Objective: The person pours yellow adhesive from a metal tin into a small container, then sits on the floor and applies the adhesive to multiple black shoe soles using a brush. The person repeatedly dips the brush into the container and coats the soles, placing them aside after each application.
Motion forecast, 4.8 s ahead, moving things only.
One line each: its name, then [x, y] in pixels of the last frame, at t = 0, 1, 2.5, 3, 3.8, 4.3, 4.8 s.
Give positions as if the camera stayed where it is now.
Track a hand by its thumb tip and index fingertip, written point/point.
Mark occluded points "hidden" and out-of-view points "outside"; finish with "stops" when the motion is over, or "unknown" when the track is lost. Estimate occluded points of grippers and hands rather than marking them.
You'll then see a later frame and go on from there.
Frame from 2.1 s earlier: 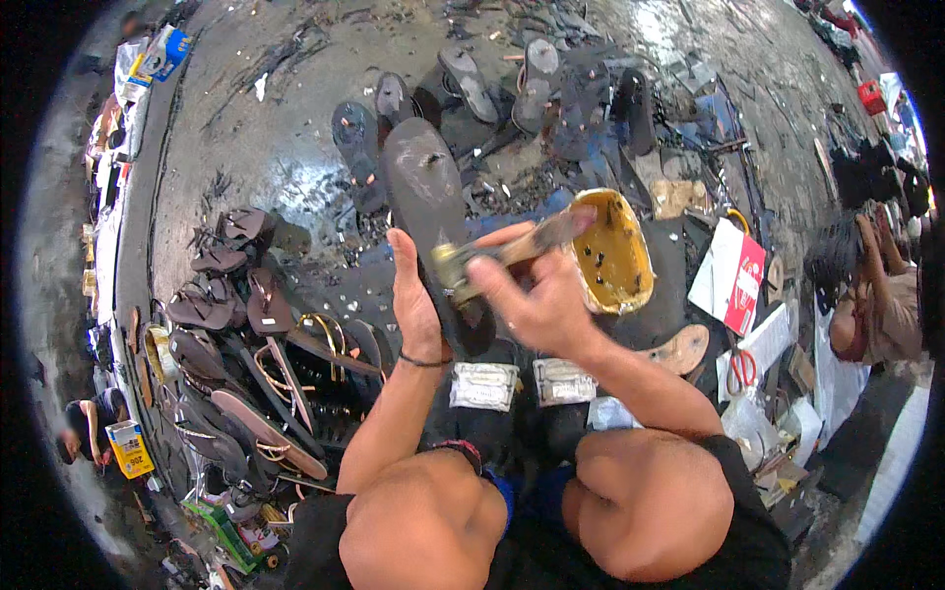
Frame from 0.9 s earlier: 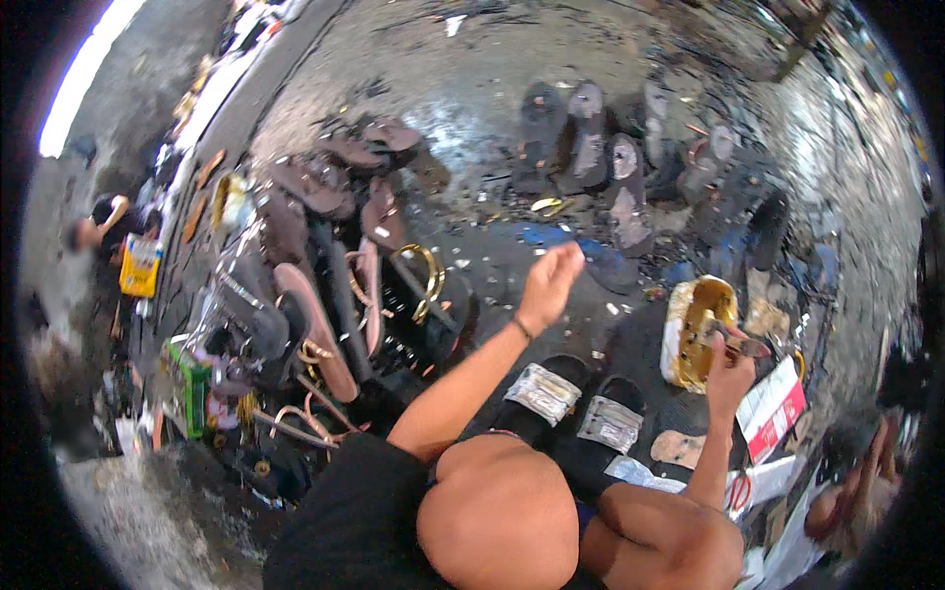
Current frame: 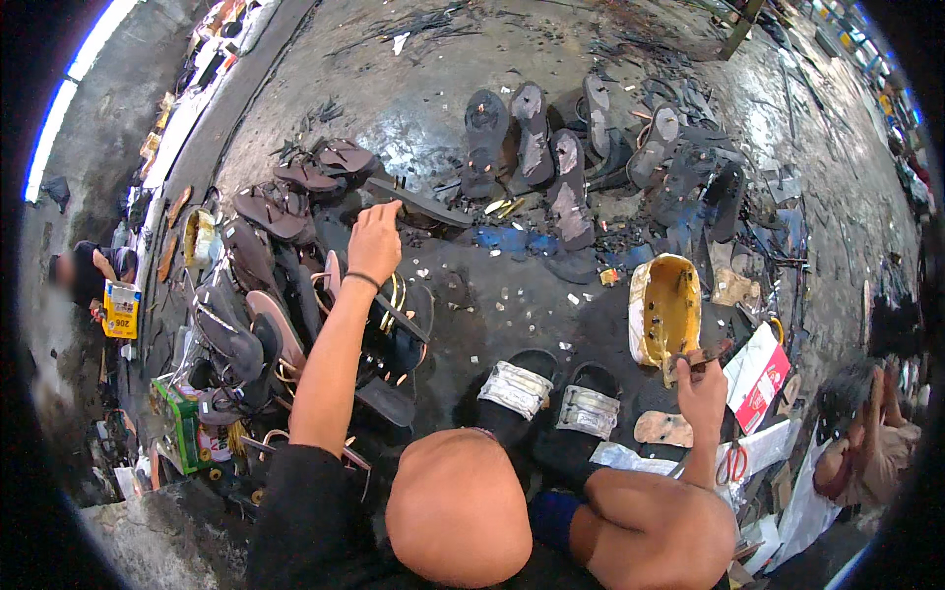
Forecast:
wooden glue brush: [697, 358] [691, 354] [640, 275] [656, 268] [621, 272] [615, 268] [669, 305]
dark brown flip-flop: [413, 204] [530, 353] [585, 329] [587, 298] [559, 231] [550, 228] [609, 187]
left hand: [397, 238]/[395, 206] [507, 348]/[502, 329] [545, 262]/[575, 268] [536, 256]/[552, 246] [509, 221]/[556, 239] [487, 219]/[537, 232] [563, 203]/[584, 211]
right hand: [681, 366]/[691, 360] [675, 362]/[686, 358] [613, 289]/[625, 272] [631, 275]/[638, 265] [595, 277]/[601, 265] [593, 275]/[600, 264] [656, 306]/[662, 296]

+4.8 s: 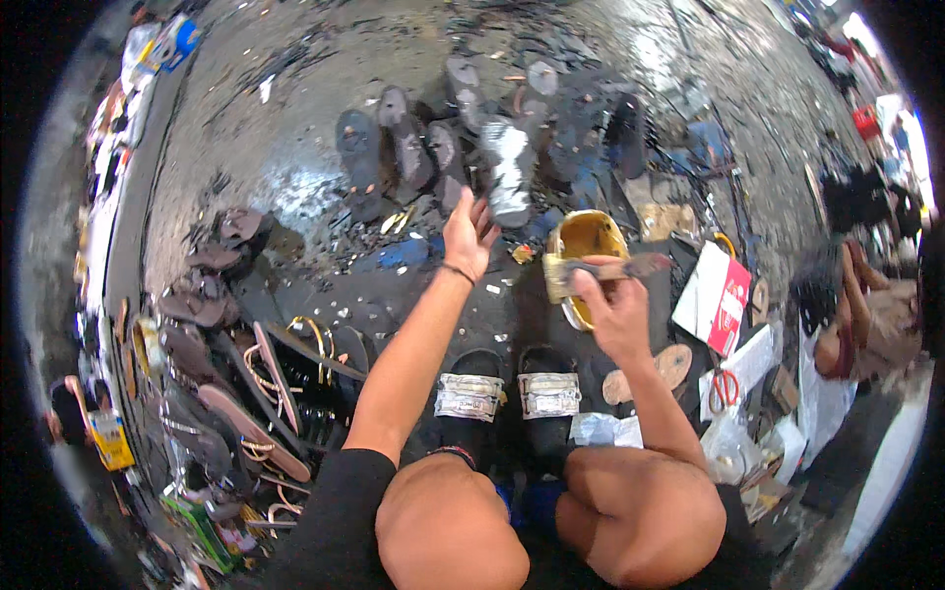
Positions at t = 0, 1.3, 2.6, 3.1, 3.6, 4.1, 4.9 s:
wooden glue brush: [602, 271] [622, 316] [563, 251] [483, 291] [466, 298] [624, 279] [643, 345]
dark brown flip-flop: [506, 170] [547, 180] stops
black flip-flop: hidden [439, 344] [437, 358] [435, 218] [434, 246] [321, 173] [321, 173]
gold-strapped flip-flop: [307, 344] [307, 344] [307, 344] [307, 344] [307, 344] [363, 341] [460, 334]
left hand: [469, 196]/[495, 197] [482, 366]/[467, 330] [402, 332]/[455, 331] [400, 240]/[463, 246] [397, 247]/[432, 240] [307, 267]/[294, 263] [430, 371]/[426, 354]
right hand: [588, 277]/[593, 264] [612, 329]/[612, 322] [562, 251]/[545, 247] [481, 291]/[484, 266] [462, 304]/[465, 282] [601, 284]/[605, 273] [636, 348]/[649, 343]

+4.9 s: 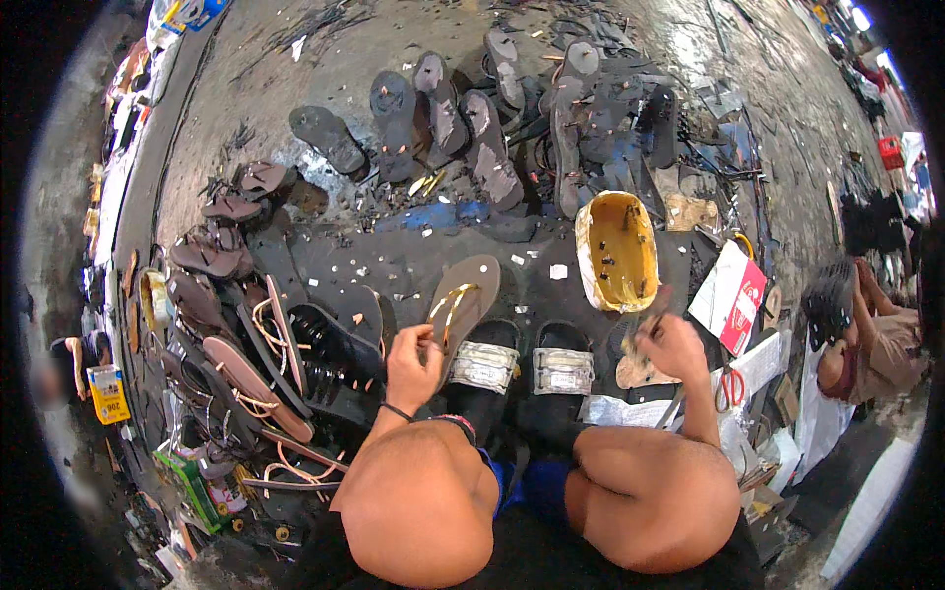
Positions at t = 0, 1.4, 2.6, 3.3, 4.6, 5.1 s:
wooden glue brush: [647, 324] [545, 238] [544, 224] [596, 229] [639, 318] [576, 200]
gold-strapped flip-flop: [461, 307] [478, 278] [440, 203] [419, 191] [429, 169] [429, 169]
black flip-flop with silver strap: hidden hidden hidden hidden [460, 313] [473, 296]
left hand: [430, 344]/[425, 326] [424, 237]/[455, 233] [377, 188]/[450, 186] [390, 197]/[428, 193] [476, 367]/[458, 324] [441, 233]/[476, 228]
right hand: [640, 327]/[653, 323] [523, 235]/[522, 222] [517, 241]/[522, 230] [581, 229]/[582, 218] [626, 331]/[630, 325] [530, 229]/[537, 211]

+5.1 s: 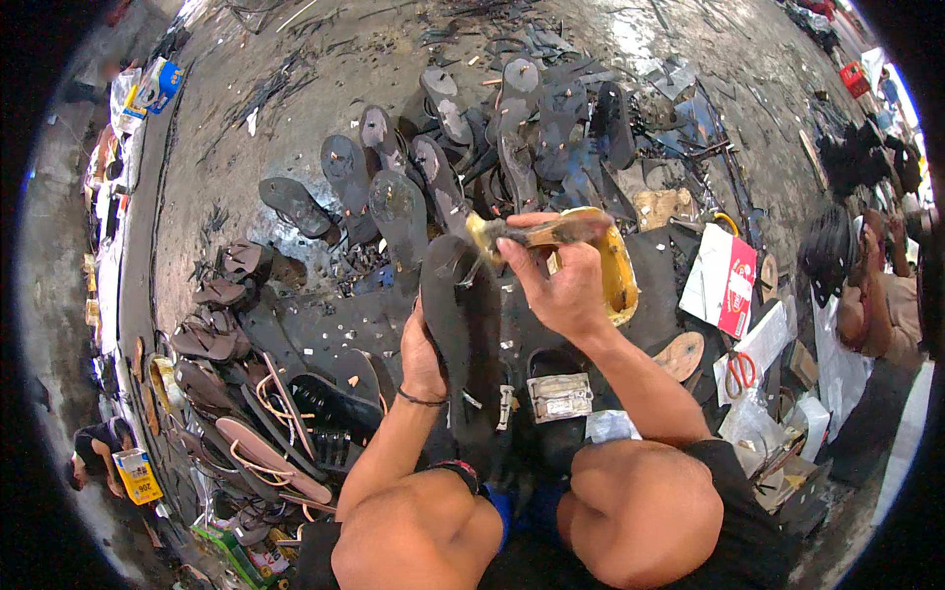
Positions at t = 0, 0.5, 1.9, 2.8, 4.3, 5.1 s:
wooden glue brush: [534, 233] [525, 237] [442, 329] [646, 284] [517, 246] [525, 254]
black flip-flop with silver strap: [464, 336] [461, 319] [411, 273] [350, 250] stops
pink flip-flop with black sole: [285, 403] [285, 403] [285, 403] [291, 410] [480, 341] [427, 365]
left hand: [417, 285]/[450, 274] [409, 284]/[443, 273] [377, 286]/[421, 278] [281, 396]/[265, 402] [418, 288]/[457, 274] [380, 361]/[440, 347]
right hand: [494, 271]/[498, 252] [488, 266]/[494, 249] [432, 346]/[431, 328] [633, 298]/[644, 290] [478, 291]/[486, 270] [516, 254]/[507, 244]

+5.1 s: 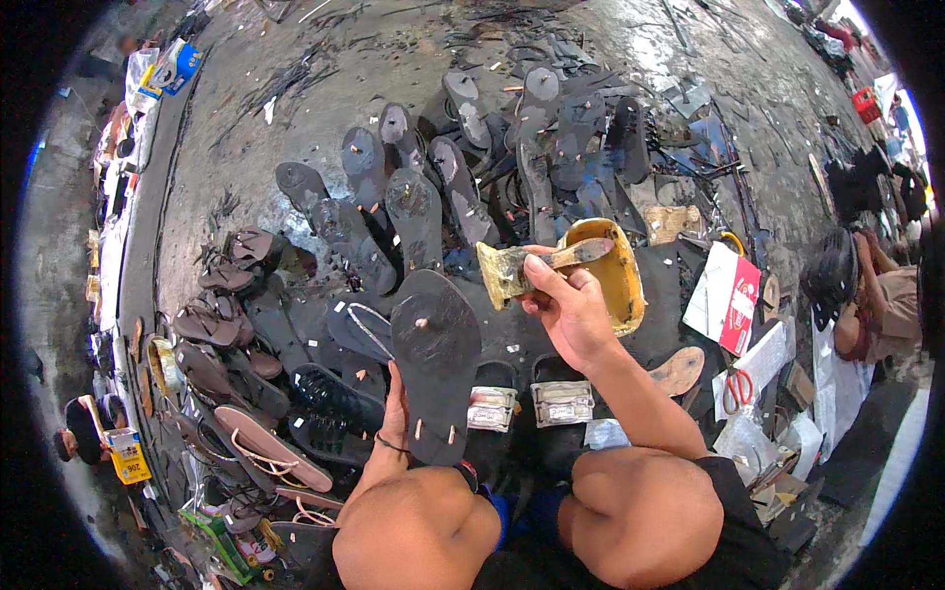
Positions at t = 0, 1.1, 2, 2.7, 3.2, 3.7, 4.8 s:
wooden glue brush: [539, 263] [493, 284] [637, 257] [656, 276] [581, 276] [532, 279] [477, 300]
pink flip-flop with black sole: [434, 366] [426, 256] [616, 167] stops
black flip-flop with silver strap: [362, 329] [362, 329] [384, 337] [457, 350] [477, 327] [470, 320] [417, 246]
left hand: [387, 359]/[446, 349] [379, 259]/[433, 253] [389, 335]/[366, 330] [457, 379]/[432, 358] [446, 291]/[466, 281] [437, 292]/[465, 283] [372, 268]/[433, 266]
right hand: [530, 262]/[521, 251] [468, 302]/[470, 285] [623, 265]/[628, 254] [629, 293]/[635, 280] [556, 297]/[560, 268] [511, 287]/[517, 269] [462, 312]/[460, 292]

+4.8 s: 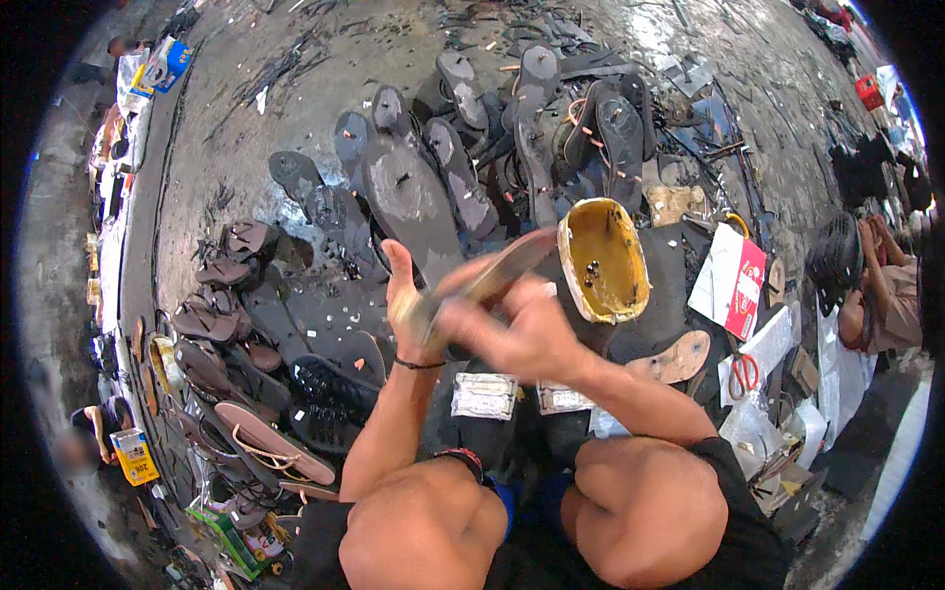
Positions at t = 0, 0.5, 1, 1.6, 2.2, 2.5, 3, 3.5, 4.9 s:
wooden glue brush: [480, 285] [493, 273] [629, 258] [665, 294] [648, 299] [654, 304] [657, 298] [581, 223] [517, 187]
black flip-flop with silver strap: [418, 229] [428, 241] [430, 96] stops
black multi-strap sandal: [332, 386] [332, 386] [332, 386] [332, 386] [353, 343] [454, 316] [444, 322] [448, 289] [451, 275]
left hand: [370, 253]/[434, 250] [379, 246]/[435, 233] [377, 175]/[398, 172] [369, 378]/[352, 373] [358, 362]/[363, 354] [470, 345]/[456, 334] [420, 302]/[447, 282] [379, 266]/[444, 247] [383, 252]/[434, 231]
right hand: [464, 297]/[462, 276] [486, 281]/[488, 261] [604, 272]/[609, 259] [649, 308]/[663, 299] [632, 317]/[647, 307] [636, 328]/[647, 316] [631, 314]/[624, 299] [533, 241]/[534, 216] [493, 207]/[494, 192]

